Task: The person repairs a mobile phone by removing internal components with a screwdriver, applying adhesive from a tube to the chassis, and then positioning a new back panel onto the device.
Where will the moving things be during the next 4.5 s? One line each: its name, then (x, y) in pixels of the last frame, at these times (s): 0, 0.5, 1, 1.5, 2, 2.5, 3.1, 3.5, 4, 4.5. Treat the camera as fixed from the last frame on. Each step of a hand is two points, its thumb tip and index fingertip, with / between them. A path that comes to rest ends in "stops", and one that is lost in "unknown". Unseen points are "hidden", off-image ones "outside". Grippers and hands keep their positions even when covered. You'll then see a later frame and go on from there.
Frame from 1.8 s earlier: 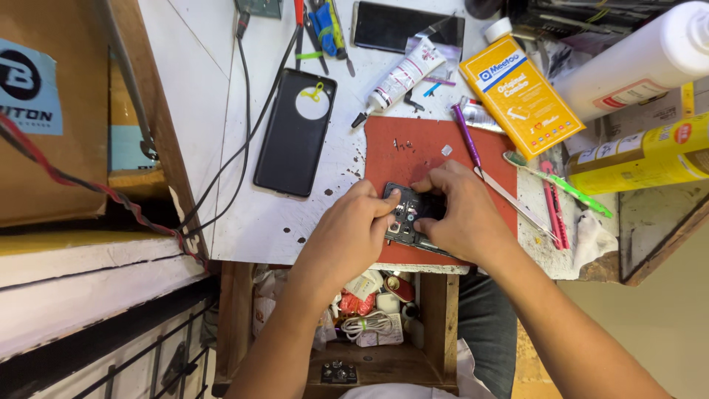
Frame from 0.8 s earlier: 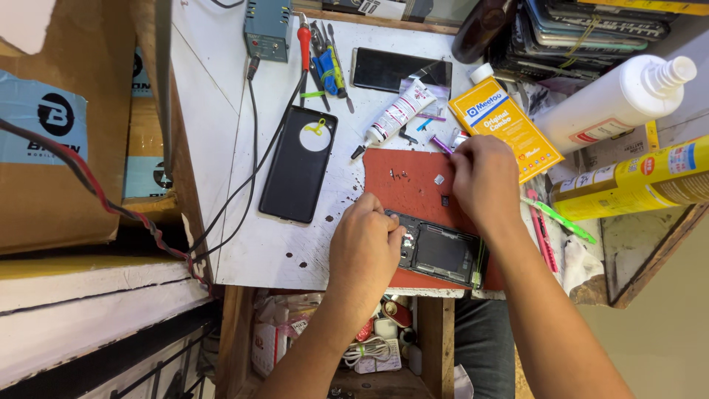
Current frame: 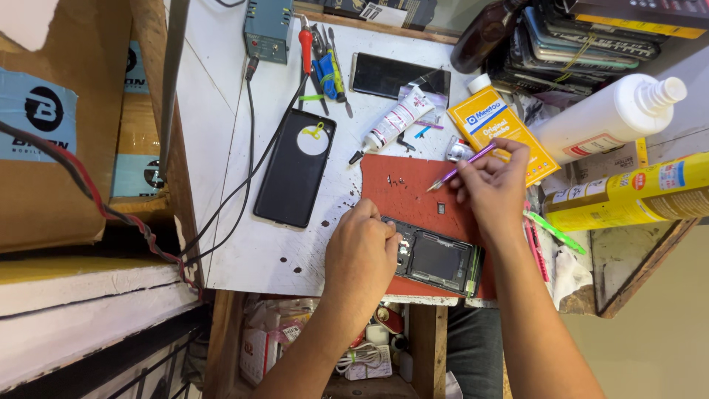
purple screwdriver: (464, 165) (463, 171) (466, 223) (460, 220) (440, 222) (440, 222) (449, 220) (436, 226) (531, 210) (541, 221)
left hand: (400, 239)/(394, 234) (399, 238)/(394, 235) (399, 236)/(392, 236) (398, 235)/(391, 235) (398, 266)/(391, 230) (398, 268)/(390, 236) stops
right hand: (463, 163)/(492, 143) (458, 177)/(495, 153) (455, 232)/(497, 219) (447, 230)/(488, 216) (437, 233)/(463, 222) (435, 239)/(460, 224) (422, 227)/(465, 213) (425, 236)/(453, 225) (500, 213)/(564, 210) (515, 223)/(573, 226)

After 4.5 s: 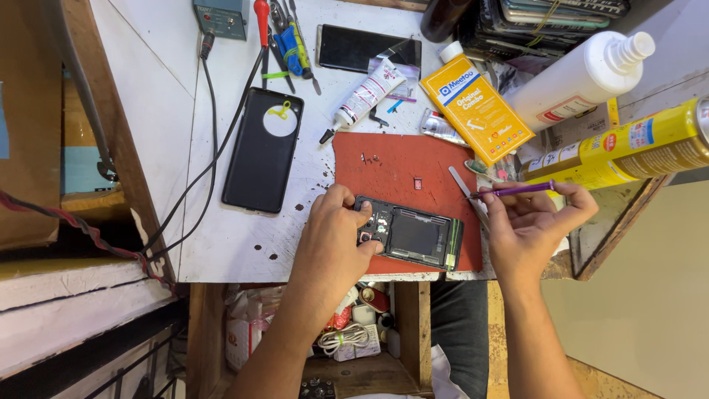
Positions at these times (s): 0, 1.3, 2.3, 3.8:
purple screwdriver: (516, 190) (431, 223) (417, 221) (423, 206)
right hand: (491, 193)/(547, 191) (414, 230)/(452, 217) (396, 232)/(432, 217) (412, 214)/(455, 189)

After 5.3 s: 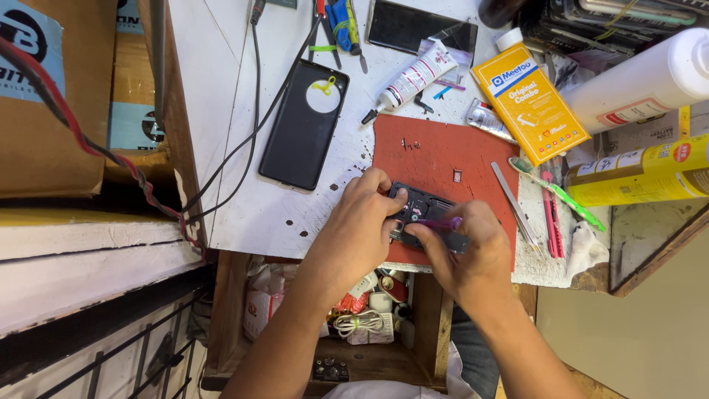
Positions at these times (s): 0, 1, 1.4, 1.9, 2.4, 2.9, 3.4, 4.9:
purple screwdriver: (438, 224) (433, 215) (428, 222) (467, 134) (489, 171) (451, 184) (451, 183) (423, 198)
opened black phone chassis: (430, 219) (425, 219) (438, 221) (432, 226) (434, 223) (426, 223) (423, 223) (416, 225)
right hand: (420, 227)/(458, 222) (419, 224)/(455, 220) (412, 224)/(445, 230) (447, 141)/(497, 130) (469, 178)/(530, 158) (433, 193)/(484, 170) (429, 192)/(484, 170) (405, 203)/(440, 186)

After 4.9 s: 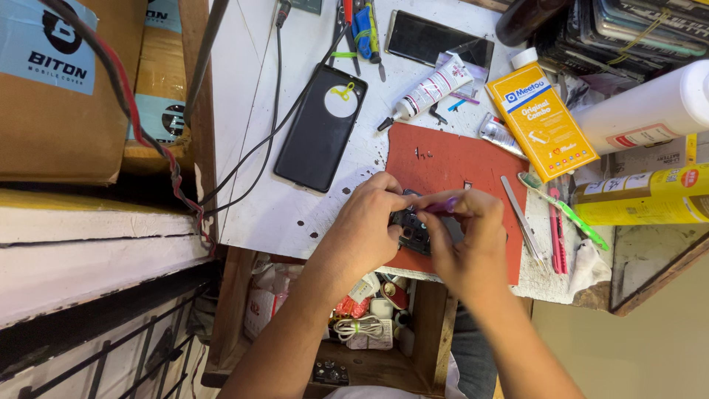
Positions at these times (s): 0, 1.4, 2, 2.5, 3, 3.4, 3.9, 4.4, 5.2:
purple screwdriver: (438, 206) (498, 178) (493, 178) (500, 182) (493, 182) (492, 183) (496, 232) (475, 243) (470, 253)
opened black phone chassis: (427, 233) (442, 233) stops
left hand: (397, 232)/(415, 204) (397, 229)/(412, 196) (420, 180)/(423, 172) (416, 173)/(417, 163) (435, 193)/(423, 185) (435, 194)/(423, 187) (410, 258)/(431, 190) (410, 251)/(428, 197) (406, 256)/(427, 193)
right hand: (419, 210)/(456, 195) (477, 180)/(536, 173) (473, 182)/(532, 169) (481, 185)/(547, 174) (473, 185)/(537, 181) (471, 189)/(535, 183) (475, 233)/(538, 227) (453, 250)/(507, 249) (450, 257)/(485, 256)

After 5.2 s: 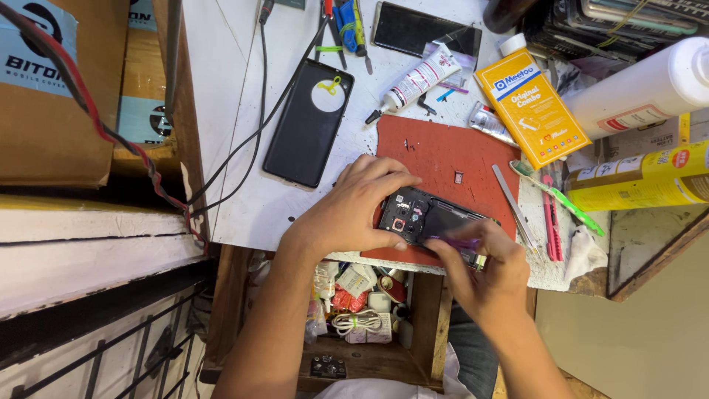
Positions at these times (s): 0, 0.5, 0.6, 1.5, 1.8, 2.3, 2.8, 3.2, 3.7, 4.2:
purple screwdriver: (459, 243) (459, 240) (446, 243) (449, 152) (447, 156) (463, 173) (435, 201) (410, 200) (409, 196) (414, 204)
left hand: (397, 248)/(415, 184) (394, 248)/(413, 188) (395, 248)/(415, 188) (368, 161)/(376, 152) (381, 172)/(385, 154) (403, 191)/(403, 184) (381, 195)/(401, 161) (381, 228)/(395, 185) (385, 224)/(400, 189) (383, 227)/(402, 188)
right hand: (439, 248)/(472, 245) (428, 236)/(480, 247) (430, 248)/(475, 246) (434, 160)/(479, 147) (432, 165)/(479, 150) (445, 178)/(502, 172) (418, 212)/(464, 203) (406, 214)/(435, 203) (395, 218)/(423, 200) (395, 208)/(427, 190)

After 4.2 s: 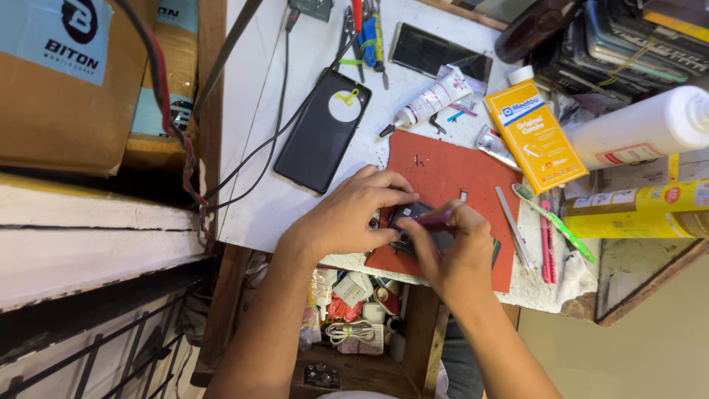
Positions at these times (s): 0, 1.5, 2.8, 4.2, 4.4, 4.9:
purple screwdriver: (429, 219) (483, 186) (458, 198) (432, 186) (439, 179) (467, 175)
left hand: (394, 239)/(415, 202) (419, 193)/(413, 187) (379, 159)/(389, 141) (393, 169)/(392, 140) (394, 179)/(391, 150) (405, 192)/(394, 148)
right hand: (408, 221)/(444, 207) (464, 190)/(526, 188) (441, 202)/(492, 202) (418, 202)/(452, 187) (416, 187)/(462, 170) (446, 183)/(510, 167)

